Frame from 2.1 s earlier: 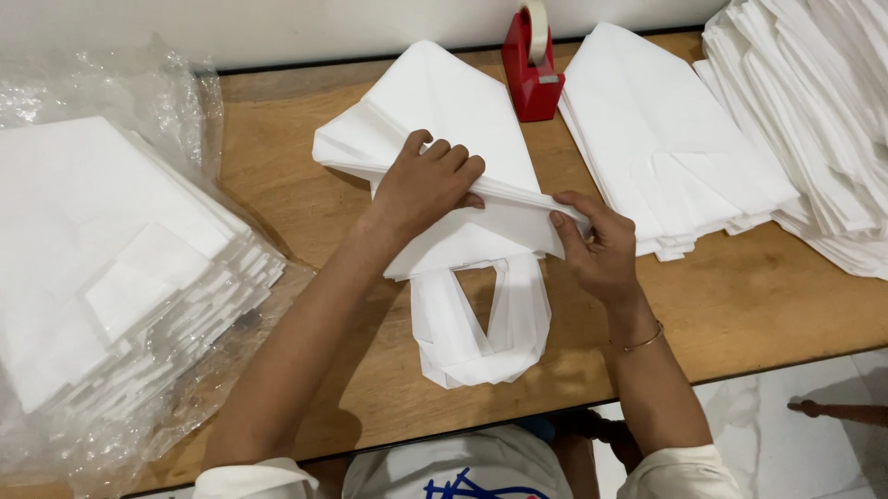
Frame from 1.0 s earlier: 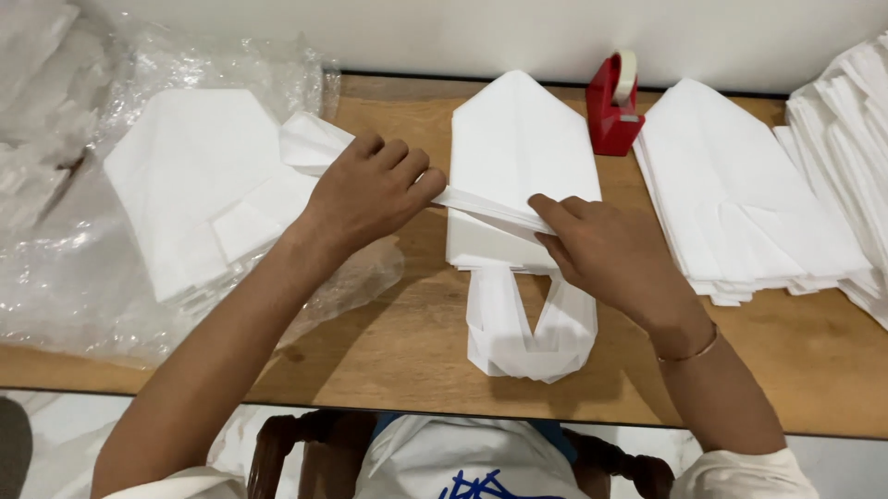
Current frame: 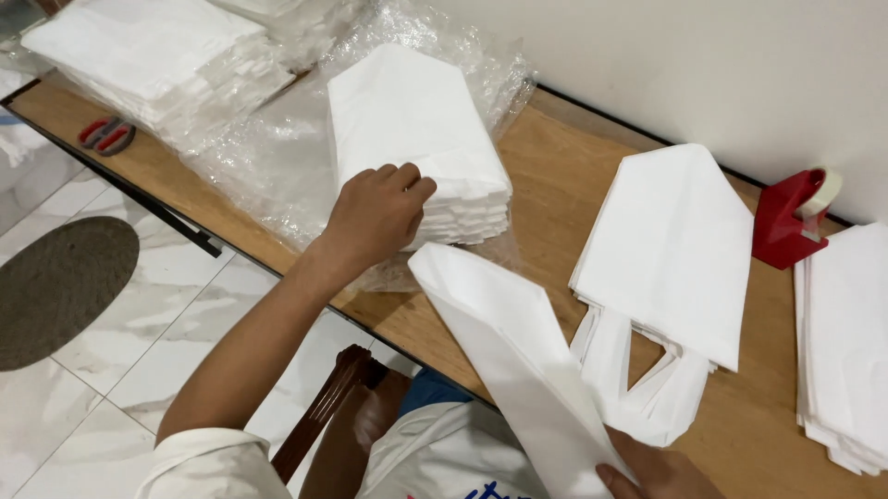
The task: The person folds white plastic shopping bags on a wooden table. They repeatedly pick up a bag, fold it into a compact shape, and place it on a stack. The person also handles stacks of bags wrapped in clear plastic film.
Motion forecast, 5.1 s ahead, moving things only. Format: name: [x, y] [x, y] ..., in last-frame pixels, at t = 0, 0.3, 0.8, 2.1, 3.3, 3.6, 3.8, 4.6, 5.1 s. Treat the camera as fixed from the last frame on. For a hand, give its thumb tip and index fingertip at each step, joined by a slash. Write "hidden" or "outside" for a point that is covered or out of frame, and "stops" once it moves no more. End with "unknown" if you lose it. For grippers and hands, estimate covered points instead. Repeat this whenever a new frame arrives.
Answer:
bundle of white bags: [534, 388] [488, 342] [486, 322] [451, 258] [449, 239] [430, 209] [434, 218] [449, 226] [436, 198]
left hand: [407, 202]/[420, 193] [396, 197]/[429, 184] [369, 243]/[426, 202] [443, 278]/[433, 238] [386, 252]/[362, 242] [389, 282]/[355, 252] [397, 277]/[336, 233] [433, 263]/[387, 224] [443, 270]/[405, 223]
right hand: [603, 470]/[602, 414] [521, 391]/[512, 341] [527, 373]/[518, 328] [472, 294]/[466, 234] [527, 298]/[533, 268] [507, 276]/[518, 253] [511, 286]/[522, 256] [522, 300]/[531, 271] [508, 268]/[522, 243]

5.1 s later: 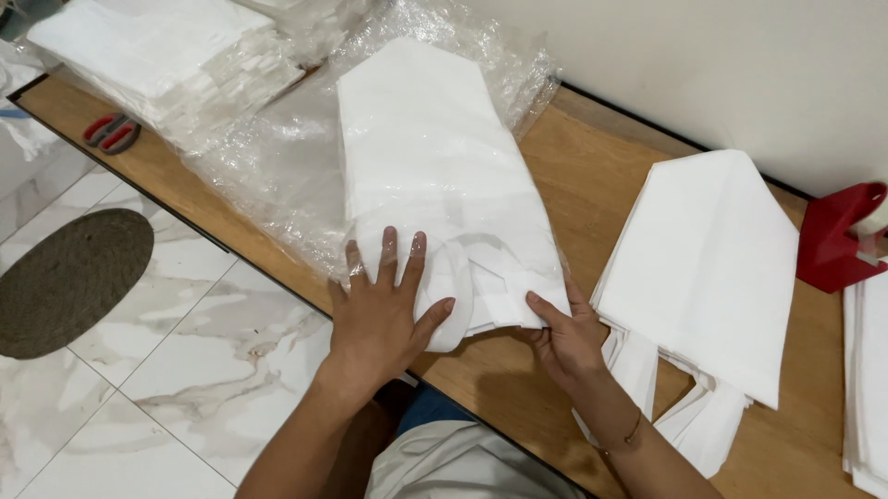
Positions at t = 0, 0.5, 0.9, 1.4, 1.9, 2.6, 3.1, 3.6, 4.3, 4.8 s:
bundle of white bags: [451, 215] [447, 193] [440, 182] [431, 161] [429, 140] stops
left hand: [456, 297]/[416, 241] [441, 291]/[401, 239] [458, 291]/[432, 232] [475, 331]/[462, 273] [467, 299]/[465, 241] [454, 306]/[441, 246] [446, 316]/[423, 254] [430, 275]/[418, 260] [555, 371]/[562, 329] [647, 266]/[634, 254]
right hand: [528, 292]/[543, 263] [528, 264]/[521, 257] [503, 267]/[505, 255] [469, 292]/[502, 254] [446, 296]/[462, 233] [456, 290]/[473, 229] [462, 301]/[469, 254] [452, 301]/[459, 268] [581, 375]/[567, 333] [766, 351]/[792, 339]

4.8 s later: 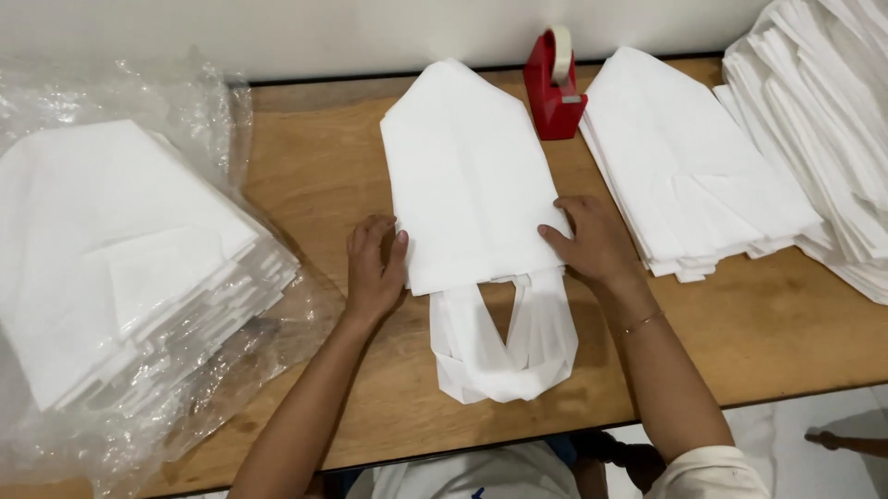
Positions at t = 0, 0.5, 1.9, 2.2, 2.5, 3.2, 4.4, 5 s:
bundle of white bags: [469, 183] [469, 183] [460, 172] [480, 187] [462, 182] [484, 152] [446, 202] [448, 190]
left hand: [403, 231]/[396, 221] [428, 262]/[412, 238] [419, 274]/[422, 256] [448, 266]/[434, 247] [428, 248]/[417, 241] [508, 292]/[523, 284] [512, 277]/[524, 244] [541, 235]/[526, 206]
right hand: [541, 229]/[557, 203] [542, 230]/[555, 212] [536, 252]/[539, 245] [566, 238]/[572, 237] [528, 260]/[529, 243] [549, 229]/[566, 214] [552, 234]/[549, 206] [548, 241]/[544, 215]

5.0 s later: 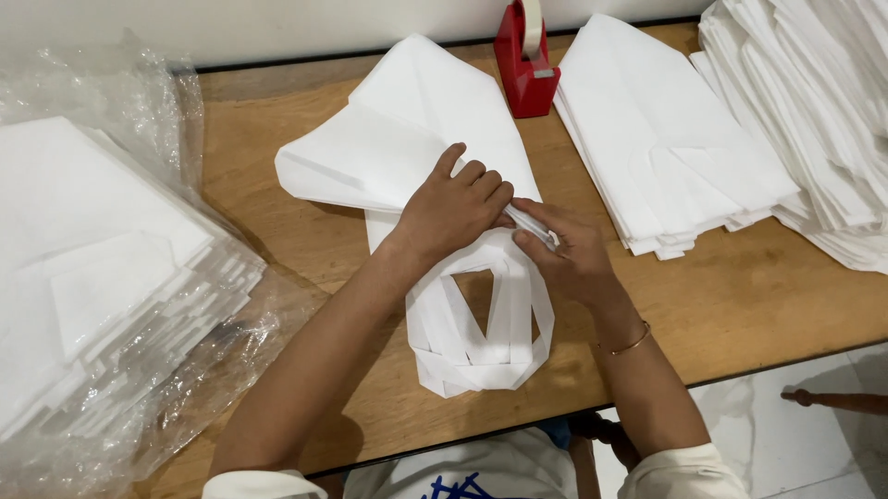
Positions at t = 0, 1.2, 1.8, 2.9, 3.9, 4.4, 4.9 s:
bundle of white bags: [416, 177] [407, 218] [201, 247] [310, 433] [239, 451] [177, 433] [148, 393]
clear plastic packaging bag: [118, 298] [118, 298] [118, 298] [55, 323] [9, 353] outside outside
left hand: [515, 221]/[499, 191] [335, 186]/[294, 178] [186, 253]/[131, 250] outside [19, 323]/[18, 350] [51, 360]/[62, 357] [137, 424]/[107, 411]
right hand: [521, 229]/[516, 202] [555, 222]/[571, 198] [322, 281]/[215, 256] [396, 435]/[317, 400] [299, 443]/[263, 407] [178, 418]/[119, 393] [179, 369]/[118, 356]

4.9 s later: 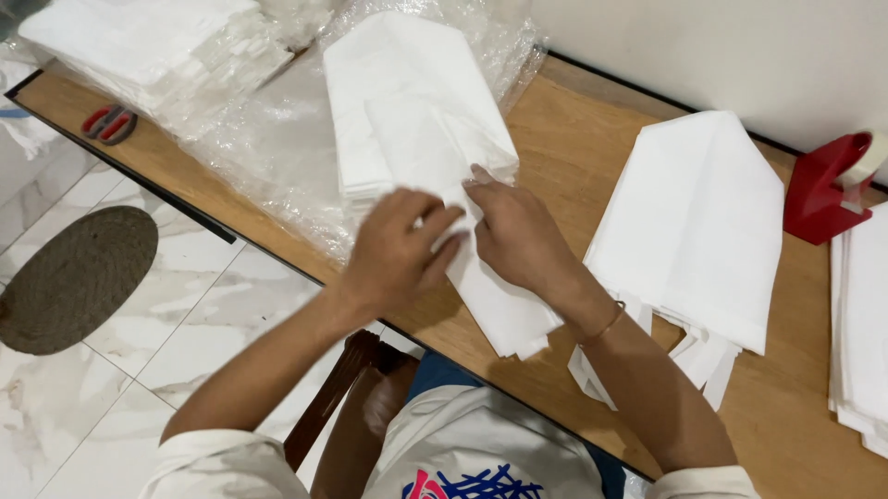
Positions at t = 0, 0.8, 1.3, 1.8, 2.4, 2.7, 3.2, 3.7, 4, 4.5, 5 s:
bundle of white bags: [461, 222] [474, 231] [470, 235] [414, 262] [440, 249] [433, 241] [443, 254] [442, 246] [428, 216] [433, 203] [428, 173]
left hand: [460, 233]/[461, 213] [483, 262]/[436, 203] [460, 268]/[468, 242] [387, 185]/[391, 180] [430, 291]/[443, 276] [385, 432]/[410, 377] [384, 323]/[360, 293] [392, 310]/[381, 277] [394, 298]/[371, 254] [387, 262]/[362, 228] [398, 243]/[352, 207]
right hand: [492, 221]/[462, 189] [524, 227]/[515, 200] [500, 249]/[496, 202] [408, 215]/[395, 185] [370, 189]/[361, 165] [362, 178]/[345, 156] [383, 204]/[390, 157] [364, 206]/[356, 158] [360, 163]/[369, 124] [469, 313]/[445, 284] [502, 278]/[487, 276]

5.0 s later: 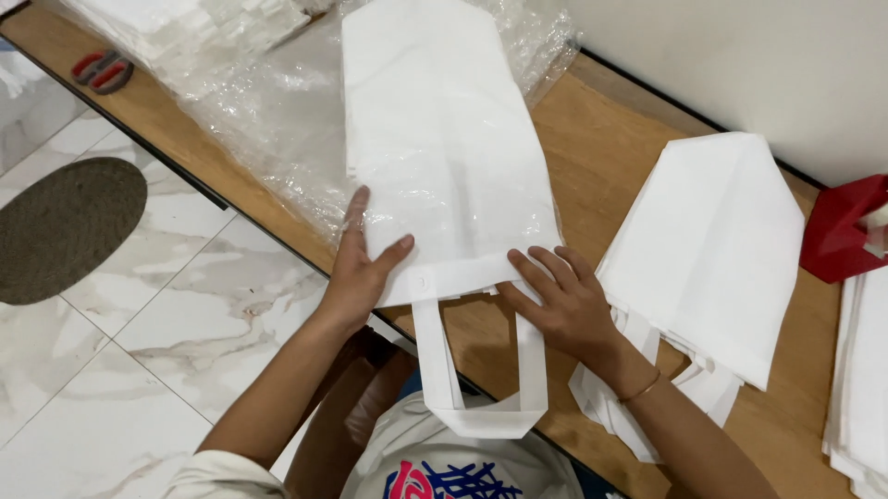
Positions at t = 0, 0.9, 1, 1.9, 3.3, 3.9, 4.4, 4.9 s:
bundle of white bags: [451, 166] [447, 148] [445, 149] [447, 159] [456, 179] [443, 159] [440, 143] [435, 112]
left hand: [412, 239]/[364, 193] [421, 269]/[415, 268] [420, 261]/[415, 263] [434, 238]/[426, 182] [465, 231]/[451, 165] [456, 182]/[458, 139] [524, 231]/[525, 179] [464, 290]/[480, 251]
right hand: [516, 287]/[500, 284] [500, 273]/[536, 205] [504, 263]/[546, 213] [446, 294]/[423, 263] [457, 315]/[442, 280] [440, 289]/[433, 251] [459, 260]/[455, 227] [447, 224]/[444, 162]

